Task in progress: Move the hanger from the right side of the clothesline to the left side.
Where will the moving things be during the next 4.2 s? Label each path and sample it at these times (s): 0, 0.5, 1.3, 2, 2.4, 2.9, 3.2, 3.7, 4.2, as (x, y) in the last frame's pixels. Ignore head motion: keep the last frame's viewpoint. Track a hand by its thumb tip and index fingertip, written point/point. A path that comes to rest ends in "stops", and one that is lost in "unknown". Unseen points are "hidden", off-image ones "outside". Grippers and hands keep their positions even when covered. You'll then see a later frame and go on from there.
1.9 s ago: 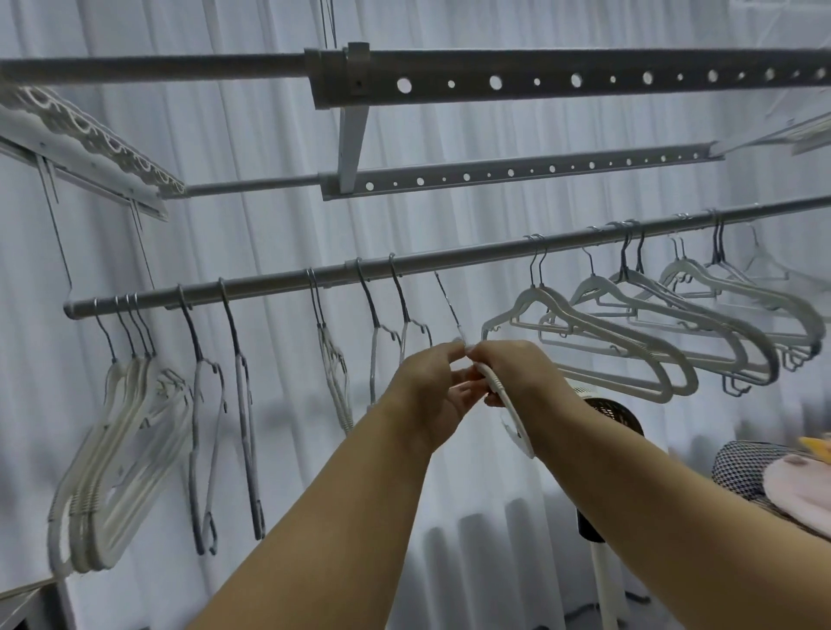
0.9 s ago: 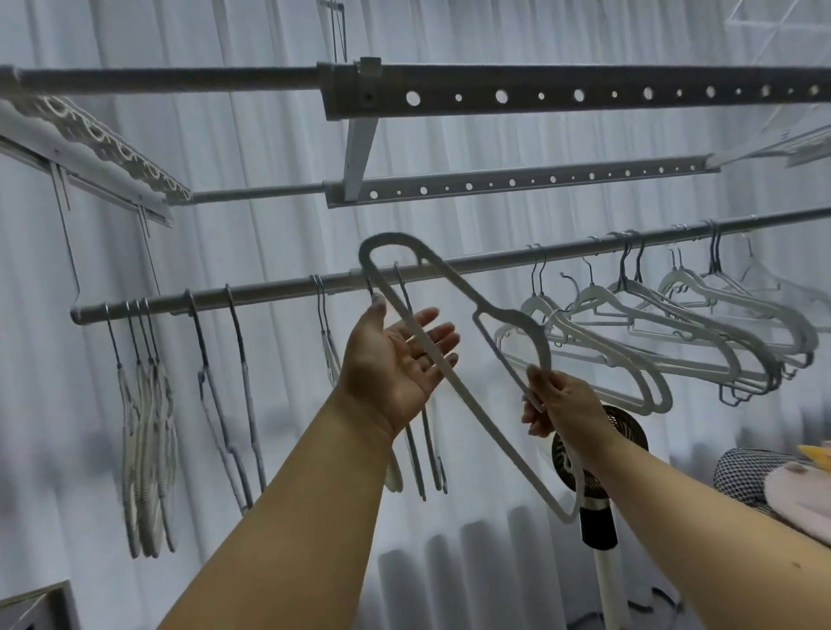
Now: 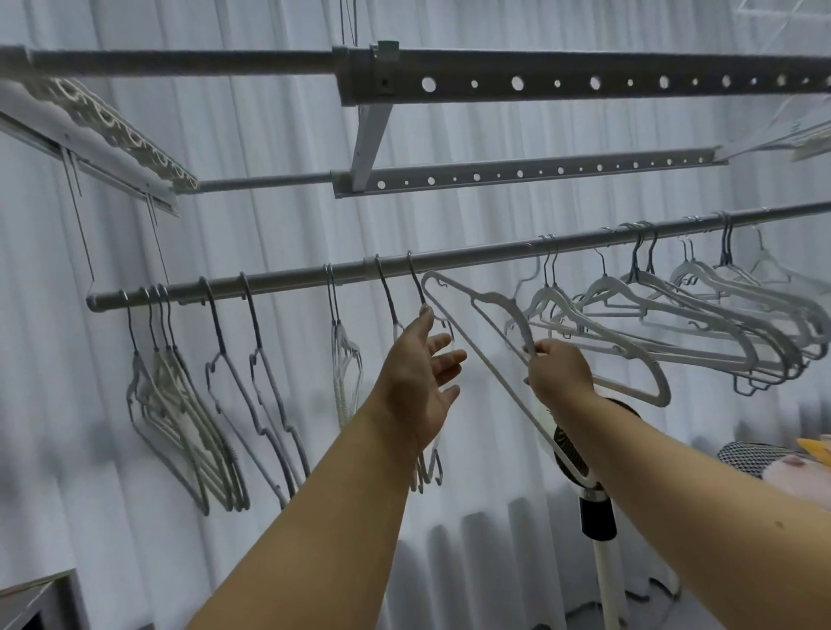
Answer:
white plastic hanger: (500, 351) (475, 348) (470, 365) (483, 339) stops
white plastic hanger: (643, 321) (643, 321) (643, 321) (643, 321) (676, 317) (673, 339) (724, 348) (708, 320) (680, 318)
left hand: (435, 312)/(453, 339) (435, 312)/(460, 341) (423, 329)/(455, 355) (565, 278)/(595, 307) (625, 250)/(644, 280) (650, 261)/(641, 292) (667, 280)/(646, 309) (678, 292)/(690, 289) (602, 251)/(650, 264)
right hand: (540, 366)/(518, 354) (481, 324)/(479, 317) (485, 334)/(489, 336) (733, 310)/(755, 289) (716, 322)/(724, 338) (678, 291)/(677, 292) (704, 276)/(704, 279) (748, 244)/(705, 290) (697, 308)/(694, 344)

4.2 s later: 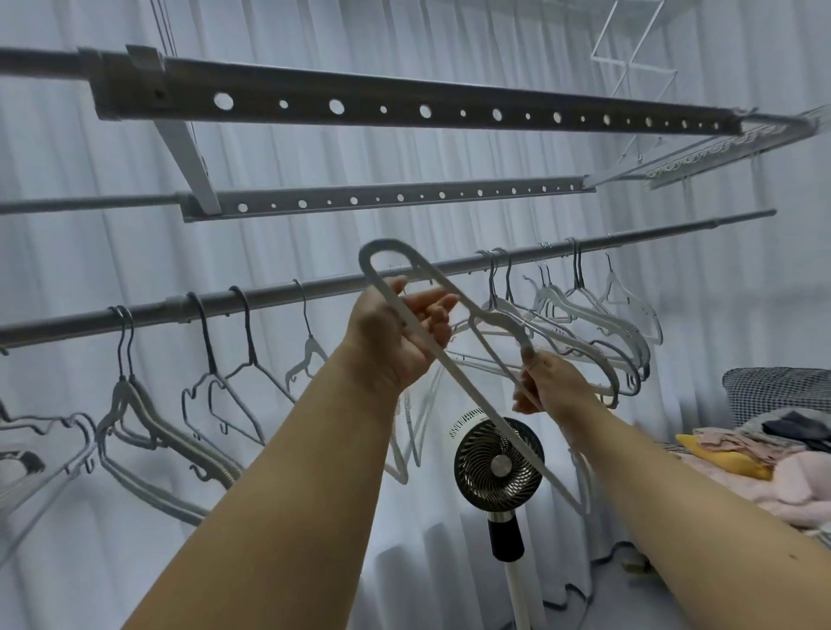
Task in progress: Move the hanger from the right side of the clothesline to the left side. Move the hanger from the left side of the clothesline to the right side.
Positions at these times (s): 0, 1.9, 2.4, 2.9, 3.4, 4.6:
white plastic hanger: (474, 364) (442, 384) (441, 363) stops
white plastic hanger: (571, 318) (571, 318) (571, 318) (571, 318) (571, 318) (592, 350)
left hand: (412, 289)/(457, 302) (399, 381)/(404, 401) (409, 358)/(415, 359) (506, 320)/(503, 327) (601, 294)/(592, 302) (592, 311)/(608, 319)
right hand: (522, 342)/(523, 378) (436, 356)/(435, 358) (483, 331)/(480, 332) (590, 316)/(585, 316) (629, 324)/(631, 312) (630, 280)/(617, 320)

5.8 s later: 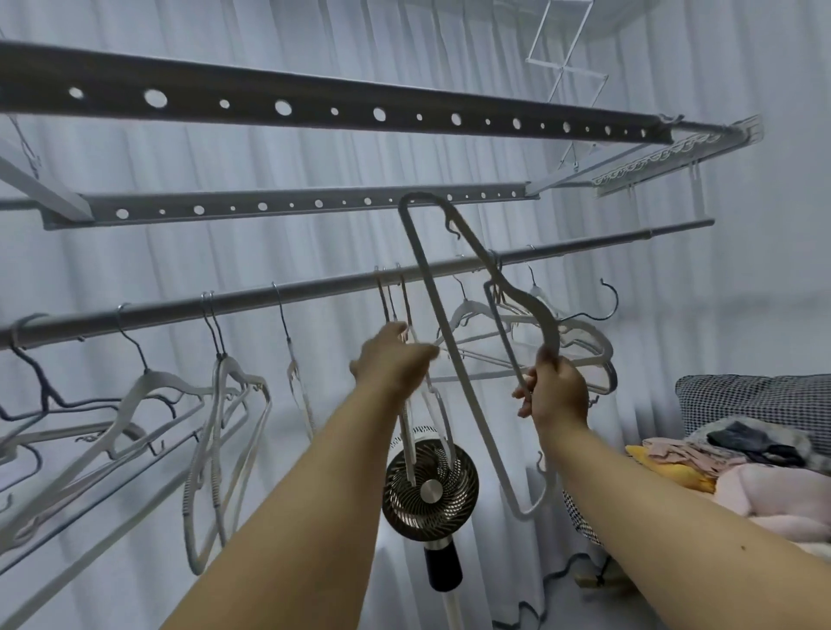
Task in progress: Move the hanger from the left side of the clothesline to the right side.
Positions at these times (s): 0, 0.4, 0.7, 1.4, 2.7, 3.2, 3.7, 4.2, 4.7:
white plastic hanger: (487, 351) (502, 371) (483, 384) (418, 379) (402, 425) stops
white plastic hanger: (506, 340) (506, 340) (506, 340) (506, 340) (476, 392) (494, 385) (464, 384) (421, 359) (436, 374)
bunch of gray hangers: (418, 396) (413, 397) (373, 372) (319, 389) (340, 366) stops
left hand: (443, 345)/(410, 326) (414, 394)/(406, 348) (411, 383)/(397, 362) (368, 402)/(373, 393) (452, 328)/(454, 335) (471, 333)/(475, 342) (448, 324)/(453, 324) (373, 289)/(402, 294) (345, 278)/(381, 280)
right hand: (547, 343)/(529, 375) (562, 364)/(552, 384) (533, 373)/(529, 378) (407, 343)/(403, 326) (506, 337)/(499, 337) (492, 333)/(487, 331) (509, 337)/(502, 350) (502, 368)/(504, 387) (474, 370)/(475, 408)

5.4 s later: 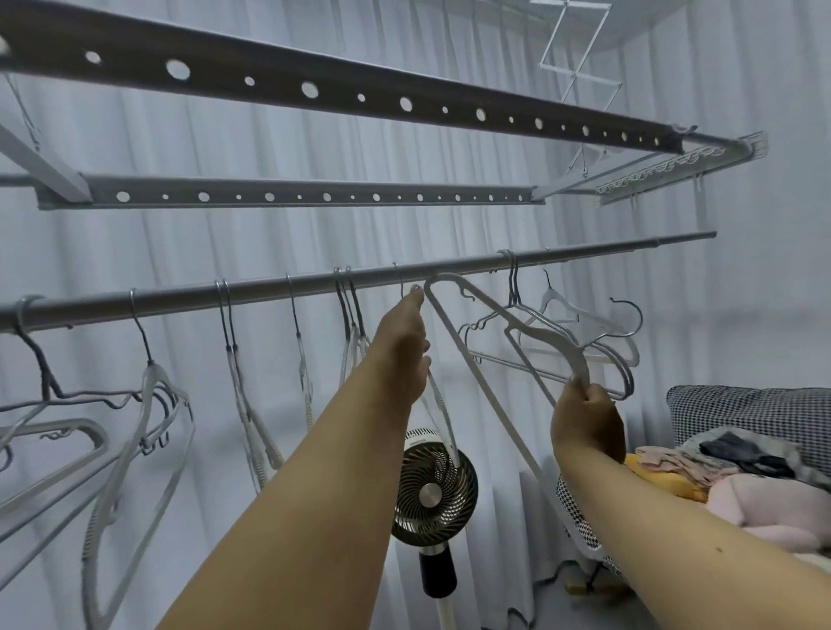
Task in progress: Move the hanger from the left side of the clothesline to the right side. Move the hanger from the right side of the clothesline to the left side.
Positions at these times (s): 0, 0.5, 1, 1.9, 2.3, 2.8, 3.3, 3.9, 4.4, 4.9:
white plastic hanger: (513, 383) (472, 371) (473, 374) (461, 361) stops
white plastic hanger: (584, 325) (584, 325) (584, 325) (584, 325) (613, 329) (637, 325) (627, 315) (651, 331) (654, 321) (605, 311)
gray hanger with dark hook: (556, 351) (556, 351) (556, 351) (556, 351) (556, 351) (556, 351) (556, 351) (556, 351) (562, 357) (568, 364)
gray hanger with dark hook: (547, 351) (547, 351) (547, 351) (547, 351) (547, 351) (547, 351) (547, 351) (547, 351) (551, 360) (555, 368)
left hand: (424, 291)/(420, 316) (431, 302)/(446, 325) (442, 305)/(449, 328) (523, 314)/(533, 329) (590, 291)/(592, 310) (634, 306)/(615, 320) (597, 306)/(597, 303) (554, 262)/(556, 271) (555, 304)/(538, 309) (560, 332)/(564, 336)
right hand: (583, 378)/(574, 390) (480, 337)/(467, 331) (474, 347)/(466, 346) (578, 368)/(570, 374) (650, 321)/(640, 323) (651, 289)/(615, 335) (659, 291)/(622, 328) (668, 338)/(674, 372) (703, 315)/(699, 333) (628, 316)/(617, 305)

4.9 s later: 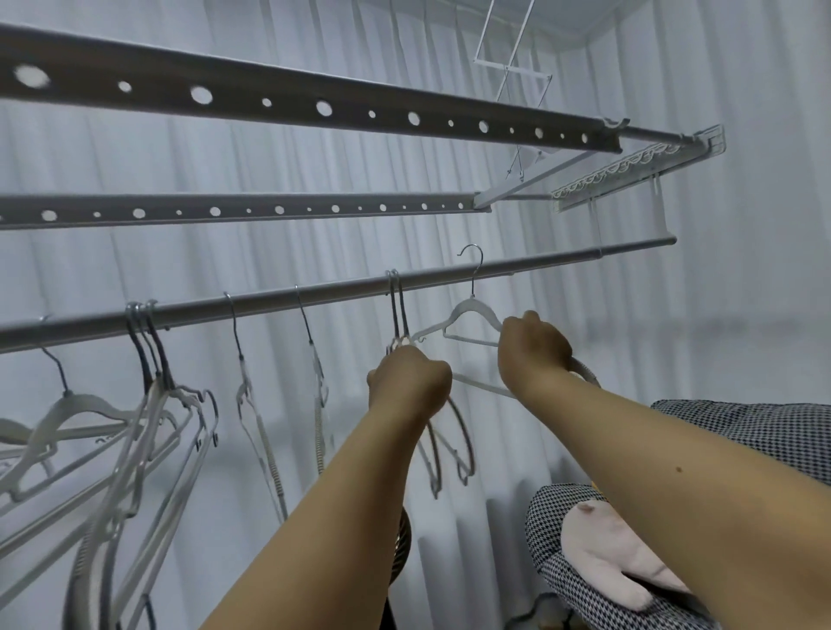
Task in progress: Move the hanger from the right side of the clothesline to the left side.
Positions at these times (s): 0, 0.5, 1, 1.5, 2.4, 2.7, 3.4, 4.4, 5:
white plastic hanger: (483, 348) (452, 345) (454, 361) (450, 380) (417, 389) (414, 392) (418, 381) (536, 345) (598, 325)
gray hanger with dark hook: (439, 416) (435, 399) (429, 401) (416, 409) (400, 404) (400, 409) (409, 398) (508, 353) (576, 333)
gray hanger with dark hook: (422, 422) (424, 398) (421, 399) (413, 406) (401, 391) (396, 390) (401, 387) (441, 390) (441, 390)
left hand: (426, 376)/(429, 381) (428, 383)/(431, 362) (452, 350)/(466, 361) (439, 351)/(448, 400) (418, 406)/(417, 426) (431, 419)/(434, 450) (444, 425)/(460, 449) (513, 355)/(536, 380) (571, 335)/(586, 348)
right hand: (526, 349)/(517, 335) (490, 352)/(484, 350) (478, 372)/(474, 378) (455, 397)/(446, 403) (437, 419)/(423, 417) (439, 410)/(429, 420) (458, 401)/(447, 427) (567, 350)/(557, 372) (630, 327)/(614, 343)

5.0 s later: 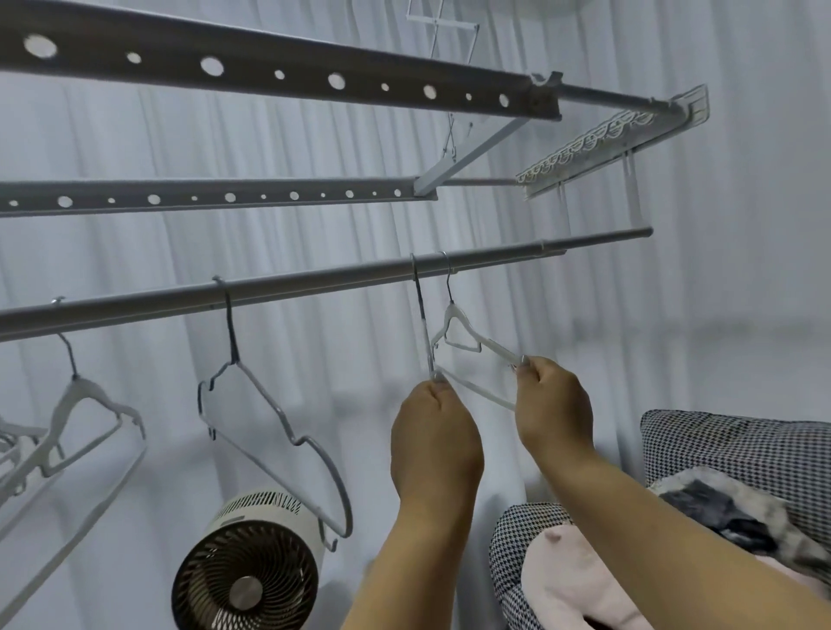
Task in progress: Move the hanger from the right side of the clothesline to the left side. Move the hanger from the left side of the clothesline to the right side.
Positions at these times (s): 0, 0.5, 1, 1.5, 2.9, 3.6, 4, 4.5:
white plastic hanger: (65, 468) (65, 468) (65, 468) (65, 468) (65, 468) (65, 468) (65, 468) (84, 448)
white plastic hanger: (474, 353) (525, 338) (568, 325) (576, 322) (572, 323) (558, 333) stops
gray hanger with dark hook: (432, 368) (485, 342) (517, 330) (536, 325) (540, 329) (534, 350) stops
gray hanger with dark hook: (273, 448) (273, 448) (273, 448) (273, 448) (273, 448) (273, 448) (273, 448) (254, 451)
left hand: (428, 370)/(460, 385) (501, 341)/(527, 380) (538, 327)/(561, 363) (561, 323)/(583, 358) (572, 330)/(585, 369) (467, 313)/(476, 325) (245, 357)/(247, 350) (138, 512)/(119, 479)
right hand: (531, 354)/(514, 373) (586, 330)/(572, 351) (621, 314)/(607, 336) (628, 315)/(614, 334) (619, 325)/(608, 341) (481, 318)/(466, 325) (319, 378)/(335, 386) (240, 457)/(243, 452)

